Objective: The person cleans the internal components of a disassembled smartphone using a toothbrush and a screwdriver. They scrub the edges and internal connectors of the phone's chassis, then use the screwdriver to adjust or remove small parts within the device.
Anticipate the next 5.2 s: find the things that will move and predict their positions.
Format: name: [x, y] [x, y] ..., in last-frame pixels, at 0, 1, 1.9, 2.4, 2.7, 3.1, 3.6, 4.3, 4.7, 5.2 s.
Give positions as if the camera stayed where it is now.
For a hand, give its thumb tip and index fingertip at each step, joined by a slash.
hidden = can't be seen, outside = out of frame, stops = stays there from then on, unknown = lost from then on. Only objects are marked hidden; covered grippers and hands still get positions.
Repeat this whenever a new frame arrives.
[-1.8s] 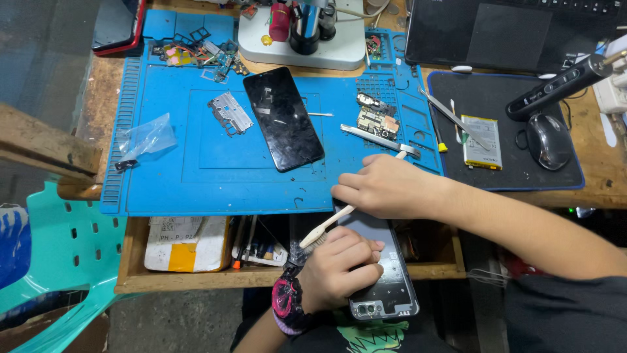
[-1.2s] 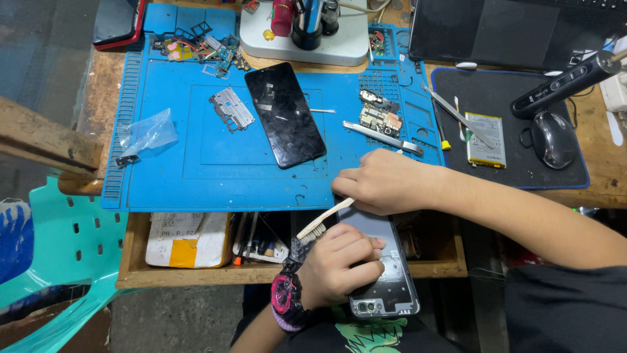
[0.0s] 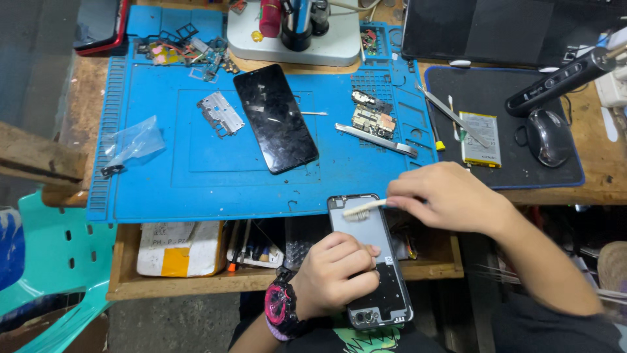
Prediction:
cream toothbrush: [404, 198] [433, 193] [441, 220] [465, 277] [443, 206] [407, 225] [391, 246] [379, 227] [374, 219] [382, 235]
dark purple phone back cover: [369, 260] [371, 259] [370, 258] [368, 254] [359, 231] [326, 206] [335, 208] [338, 202] stops
left hand: [373, 279]/[367, 278] [377, 276]/[371, 279] [377, 274]/[367, 277] [379, 266]/[372, 275] [371, 254]/[372, 250] [350, 246]/[348, 230] [349, 228]/[354, 214] [380, 279]/[335, 170] [381, 266]/[329, 170] [384, 260]/[328, 166]
right hand: [393, 204]/[394, 201] [417, 201]/[397, 188] [425, 225]/[405, 204] [447, 283]/[424, 248] [439, 210]/[426, 183] [407, 238]/[408, 207] [395, 259]/[385, 228] [384, 243]/[370, 205] [380, 239]/[366, 202] [387, 250]/[376, 215]

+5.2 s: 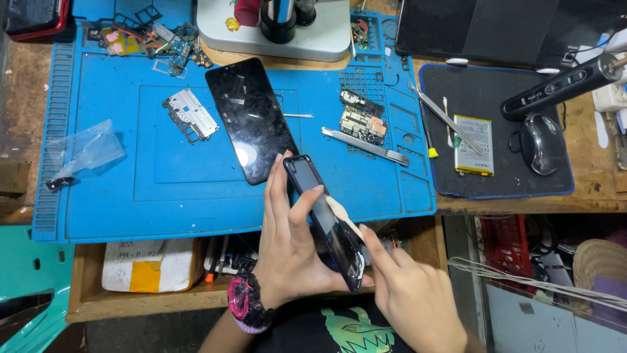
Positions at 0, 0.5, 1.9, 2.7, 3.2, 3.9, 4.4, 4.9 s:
cream toothbrush: [370, 247] [355, 201] [353, 209] [392, 275] [364, 244] [365, 248] [379, 264] [357, 227]
dark purple phone back cover: [324, 221] [322, 220] [318, 221] [288, 220] [300, 215] [297, 237] [294, 237] [282, 236]
left hand: [374, 281]/[316, 184] [369, 282]/[315, 187] [366, 270]/[310, 198] [347, 253]/[278, 245] [339, 251]/[322, 253] [336, 252]/[261, 234] [336, 253]/[259, 235] [321, 257]/[286, 191]
right hand: [375, 262]/[365, 226] [355, 208]/[343, 182] [354, 221]/[344, 192] [394, 281]/[389, 247] [363, 248]/[355, 215] [364, 264]/[346, 212] [381, 279]/[362, 231] [352, 241]/[342, 195]

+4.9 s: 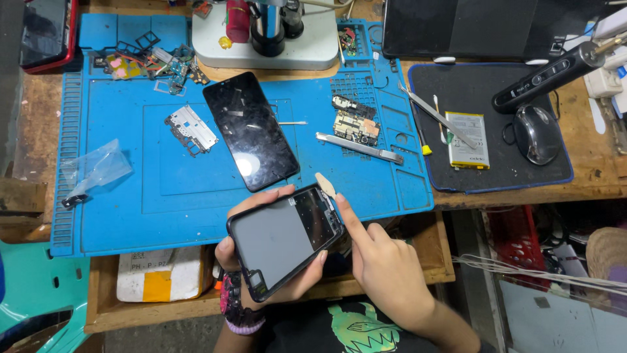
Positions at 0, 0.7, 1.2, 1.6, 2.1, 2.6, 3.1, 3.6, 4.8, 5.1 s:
cream toothbrush: [359, 227] [399, 261] [369, 240] [378, 275] [371, 246] [378, 260] [381, 277] [373, 258] [410, 232] [407, 155]
dark purple phone back cover: [284, 238] [296, 254] [308, 251] [321, 253] [319, 250] [319, 253] [319, 250] [315, 248] [331, 236] [338, 197]
left hand: [324, 257]/[286, 196] [335, 251]/[267, 321] [341, 266]/[307, 322] [338, 272]/[318, 261] [335, 267]/[311, 259] [334, 267]/[315, 261] [334, 266]/[315, 258] [334, 261]/[315, 323] [382, 240]/[401, 226] [355, 242]/[416, 197]
right hand: [355, 242]/[342, 197] [411, 280]/[381, 232] [365, 254]/[352, 214] [386, 299]/[362, 251] [372, 262]/[357, 218] [378, 273]/[362, 235] [387, 298]/[362, 252] [382, 278]/[356, 228] [444, 252]/[414, 223] [424, 171]/[408, 145]

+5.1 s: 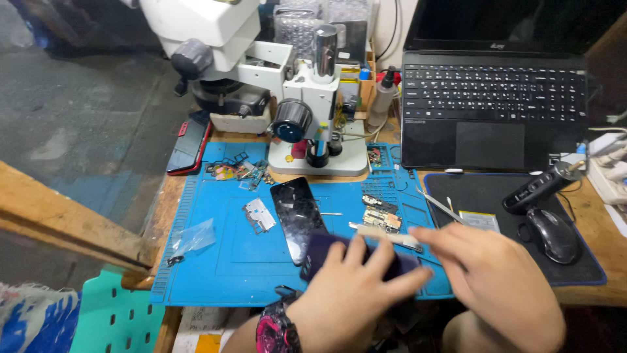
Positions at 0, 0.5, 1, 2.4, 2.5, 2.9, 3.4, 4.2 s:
cream toothbrush: [421, 242] [401, 210] [401, 210] [557, 109] [578, 86] [526, 134] [500, 125] [506, 168]
dark purple phone back cover: [359, 263] [352, 223] [352, 223] [390, 184] [422, 175] [437, 156] [430, 136] [421, 181]
left hand: [378, 314]/[426, 274] [405, 268]/[424, 204] outside [376, 186]/[372, 172] [396, 181]/[387, 166] [392, 171]/[384, 150] [387, 160]/[382, 143] [385, 187]/[389, 166]
right hand: [437, 257]/[421, 234] [407, 227]/[429, 167] [397, 273]/[395, 219] outside/[622, 118] outside [538, 129]/[537, 85] [518, 109]/[525, 100] [487, 171]/[486, 147]

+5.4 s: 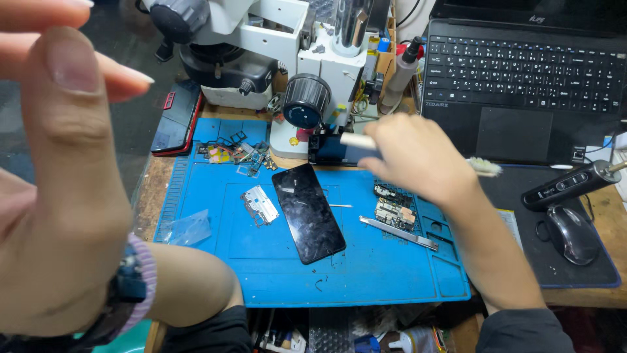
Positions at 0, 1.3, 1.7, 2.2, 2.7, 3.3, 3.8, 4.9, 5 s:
cream toothbrush: [421, 156] [356, 243] [388, 223] [430, 198] [466, 194] [474, 162] [461, 159] [443, 154] [488, 134]
phone chassis with black screen: [309, 213] [300, 209] [333, 207] [380, 205] [384, 192] [369, 198] [379, 172] [374, 174] [370, 172]
left hand: [170, 102]/[145, 75] [221, 133]/[208, 117] [329, 174]/[332, 166] [378, 193]/[365, 178] [358, 229]/[367, 171] [347, 228]/[362, 169] [360, 212]/[359, 159] [354, 203]/[361, 174] [353, 203]/[360, 177]
right hand: [365, 167]/[378, 151] [303, 262]/[305, 195] [335, 226]/[337, 191] [394, 213]/[390, 198] [421, 204]/[418, 193] [497, 130]/[455, 151] [491, 123]/[481, 113] [467, 124]/[461, 116] [514, 104]/[505, 104]

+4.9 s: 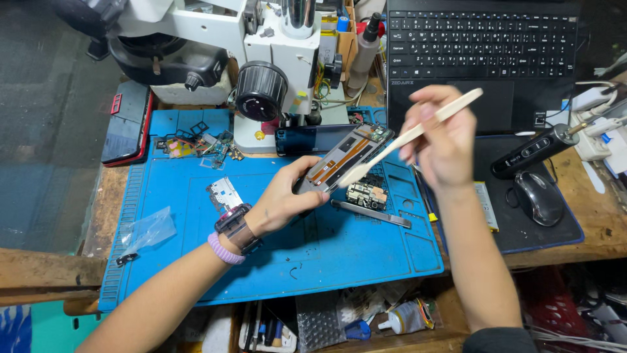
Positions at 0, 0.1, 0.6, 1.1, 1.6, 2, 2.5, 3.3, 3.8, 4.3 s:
cream toothbrush: [409, 137] [451, 114] [411, 143] [434, 140] [482, 121] [472, 127] [473, 121] [472, 131] stops
phone chassis with black screen: [343, 164] [338, 163] [345, 162] [349, 165] [351, 164] [352, 172] [351, 174] [346, 166] [343, 164] [341, 159]
left hand: [326, 196]/[331, 165] [326, 196]/[331, 168] [325, 196]/[333, 166] [327, 201]/[336, 168] [330, 210]/[324, 150] [333, 213]/[326, 146] [330, 215]/[327, 148] [325, 206]/[320, 142] [323, 205]/[317, 138] [320, 202]/[313, 133]
right hand: [430, 105]/[424, 98] [473, 81]/[465, 82] [431, 124]/[431, 119] [452, 120]/[453, 121] [504, 93]/[502, 103] [493, 90]/[490, 97] [507, 90]/[496, 86] [498, 95]/[484, 89] [490, 92]/[478, 88] [497, 93]/[486, 84]

